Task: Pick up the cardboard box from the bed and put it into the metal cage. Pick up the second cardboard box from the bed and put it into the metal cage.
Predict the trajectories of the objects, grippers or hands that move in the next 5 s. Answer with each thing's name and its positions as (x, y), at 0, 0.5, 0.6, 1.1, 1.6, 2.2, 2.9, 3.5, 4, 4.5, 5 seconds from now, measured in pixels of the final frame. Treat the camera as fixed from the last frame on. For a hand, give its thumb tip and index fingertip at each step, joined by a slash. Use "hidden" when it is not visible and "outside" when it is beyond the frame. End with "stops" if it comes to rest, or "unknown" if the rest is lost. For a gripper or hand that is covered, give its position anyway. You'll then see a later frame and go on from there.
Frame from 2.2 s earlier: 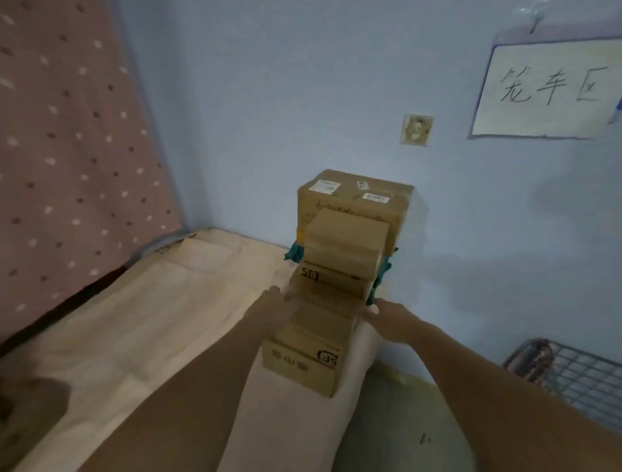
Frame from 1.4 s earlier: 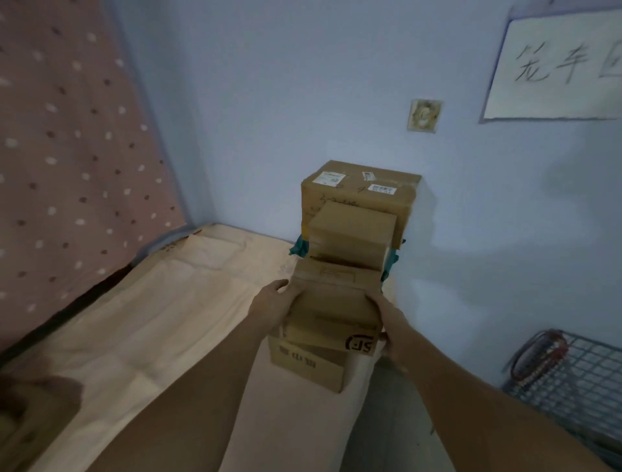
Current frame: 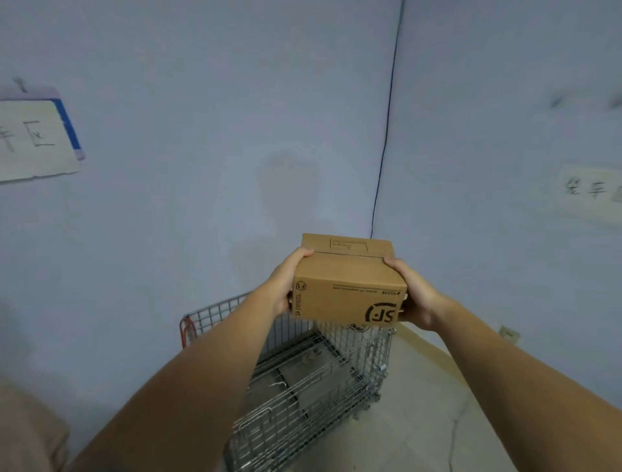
cardboard box with SF logo: (348, 280) (403, 253) (404, 247) (373, 231) (352, 221) (318, 268) (315, 327) (316, 330) (322, 309) hidden hidden
left hand: (315, 248)/(318, 267) (379, 230)/(374, 246) (381, 227)/(376, 242) (354, 217)/(352, 230) (319, 211)/(330, 223) (314, 269)/(302, 279) (311, 330)/(307, 336) (314, 339)/(309, 342) (304, 302)/(291, 301) (275, 224)/(249, 224) (283, 282)/(252, 305)
right hand: (384, 257)/(375, 276) (428, 237)/(419, 251) (425, 231)/(418, 245) (388, 218)/(384, 232) (360, 210)/(358, 220) (326, 271)/(327, 275) (324, 328)/(326, 335) (322, 340)/(323, 345) (309, 300)/(308, 301) (278, 221)/(258, 219) (293, 262)/(255, 270)

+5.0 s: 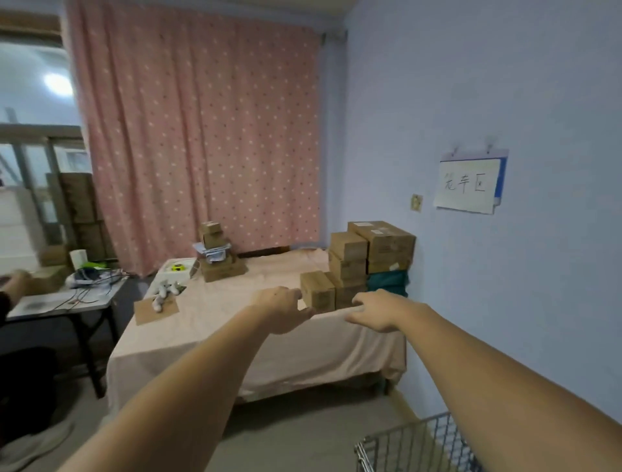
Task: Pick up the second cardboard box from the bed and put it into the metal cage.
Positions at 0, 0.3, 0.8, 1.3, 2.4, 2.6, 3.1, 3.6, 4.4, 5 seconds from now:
cardboard box printed 纸巾盒: (318, 291) (318, 291) (318, 291) (318, 291) (318, 291) (318, 291) (311, 285) (312, 258) (330, 290) (339, 428)
left hand: (314, 308)/(299, 296) (286, 288)/(272, 282) (263, 257)/(254, 256) (266, 246)/(261, 245) (306, 265)/(303, 268) (310, 270)/(306, 274) (308, 261)/(305, 267) (302, 232)/(306, 242) (331, 248)/(335, 264) (353, 336)/(356, 369)
right hand: (341, 315)/(351, 305) (309, 291)/(321, 287) (290, 258)/(301, 255) (287, 251)/(298, 252) (321, 276)/(329, 283) (318, 279)/(327, 293) (321, 274)/(326, 289) (323, 245)/(327, 254) (319, 268)/(330, 289) (315, 428)/(326, 454)

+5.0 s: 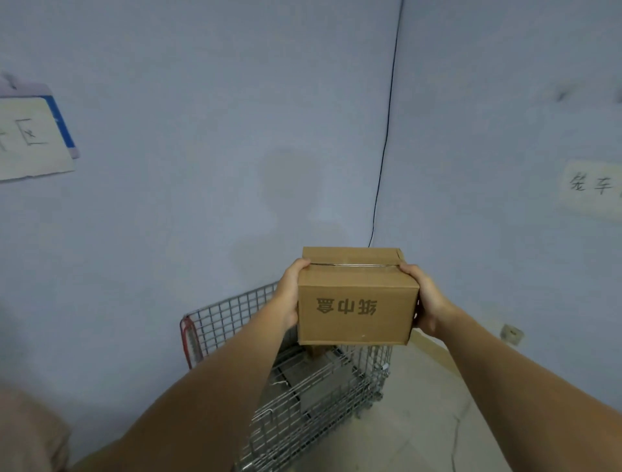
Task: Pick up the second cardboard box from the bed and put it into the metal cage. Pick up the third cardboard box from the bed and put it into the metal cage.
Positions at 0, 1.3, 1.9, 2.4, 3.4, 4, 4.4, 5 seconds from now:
cardboard box printed 纸巾盒: (356, 297) (330, 247) (306, 297) (291, 338) (296, 337) (306, 305) (306, 305) hidden
left hand: (312, 260)/(324, 275) (305, 235)/(309, 243) (277, 287)/(285, 298) (284, 331)/(277, 341) (293, 338)/(282, 342) (282, 260)/(270, 264) (268, 235)/(248, 242) (191, 371)/(143, 414)
right hand: (398, 265)/(391, 280) (342, 230)/(343, 242) (318, 282)/(319, 294) (307, 335)/(305, 346) (307, 344)/(312, 354) (292, 257)/(290, 258) (276, 228)/(264, 227) (217, 311)/(190, 310)

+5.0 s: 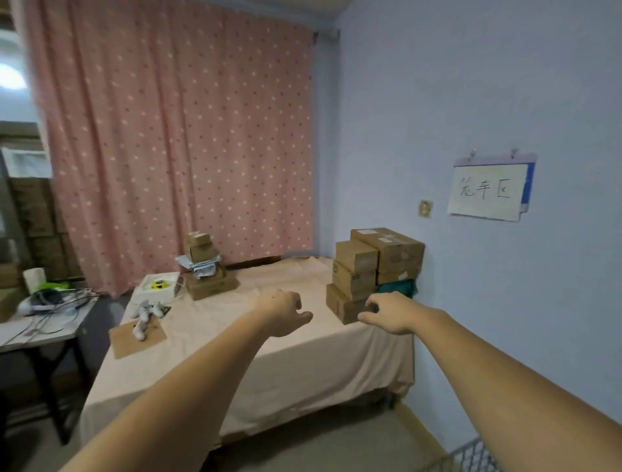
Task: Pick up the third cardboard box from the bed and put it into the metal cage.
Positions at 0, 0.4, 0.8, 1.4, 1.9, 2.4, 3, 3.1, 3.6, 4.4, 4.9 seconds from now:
plain brown cardboard box: (356, 256) (356, 256) (356, 256) (356, 256) (356, 256) (355, 256) (351, 236) (354, 234) (388, 249) (556, 415) outside
left hand: (311, 312)/(297, 305) (293, 281)/(283, 278) (283, 261)/(277, 260) (303, 249)/(299, 250) (328, 243)/(324, 247) (343, 237)/(339, 249) (340, 219)/(338, 230) (343, 215)/(345, 226) (384, 235)/(392, 236) (547, 360)/(563, 403) outside
right hand: (356, 316)/(367, 311) (328, 282)/(339, 280) (316, 265)/(326, 263) (337, 258)/(349, 263) (355, 252)/(363, 257) (367, 244)/(378, 260) (361, 224)/(367, 240) (367, 220)/(367, 236) (392, 242)/(399, 259) (567, 408)/(575, 463) outside

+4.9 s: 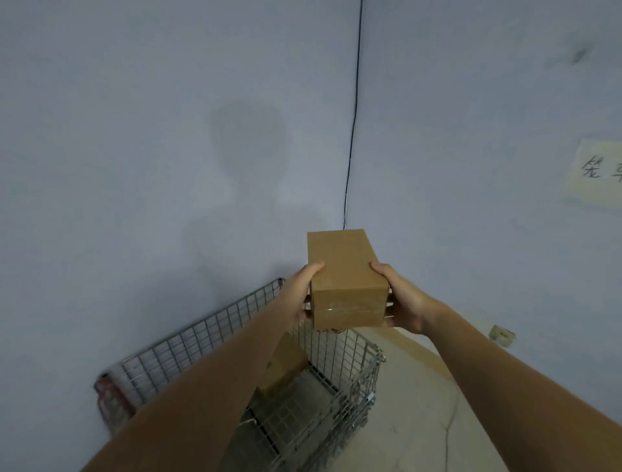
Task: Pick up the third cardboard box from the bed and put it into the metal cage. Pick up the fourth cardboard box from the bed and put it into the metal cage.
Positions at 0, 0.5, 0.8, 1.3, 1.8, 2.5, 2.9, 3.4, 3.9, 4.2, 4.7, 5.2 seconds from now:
plain brown cardboard box: (347, 279) (312, 256) (303, 253) (287, 293) (279, 338) (285, 342) (288, 349) stops
left hand: (326, 262)/(329, 273) (299, 242)/(296, 257) (290, 239)/(284, 251) (276, 284)/(274, 291) (272, 338)/(272, 345) (281, 346)/(279, 350) (261, 305)/(251, 309) (187, 251)/(161, 258) outside unknown
right hand: (369, 264)/(362, 286) (330, 241)/(327, 258) (318, 238)/(316, 253) (300, 278)/(299, 287) (288, 335)/(296, 333) (297, 350)/(296, 355) (264, 295)/(264, 296) (195, 241)/(179, 238) outside outside unknown

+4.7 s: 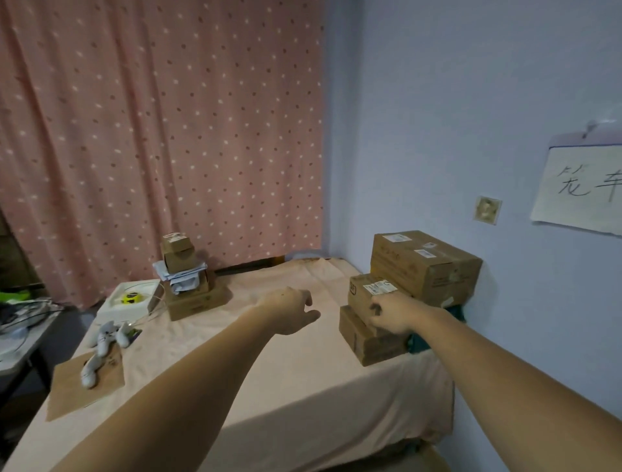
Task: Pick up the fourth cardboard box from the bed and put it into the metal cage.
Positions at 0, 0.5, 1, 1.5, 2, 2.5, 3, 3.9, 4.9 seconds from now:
small cardboard box with white shipping label: (372, 297) (372, 297) (372, 297) (375, 302) (364, 278) (439, 307) outside hidden hidden
left hand: (319, 310)/(306, 301) (332, 282)/(325, 280) (352, 274)/(344, 278) (366, 281)/(363, 297) (349, 251)/(355, 268) (413, 271)/(426, 291) outside unknown
right hand: (366, 319)/(367, 311) (370, 297)/(375, 295) (389, 283)/(396, 287) (390, 289)/(401, 290) (362, 263)/(374, 274) (442, 291)/(447, 308) outside unknown

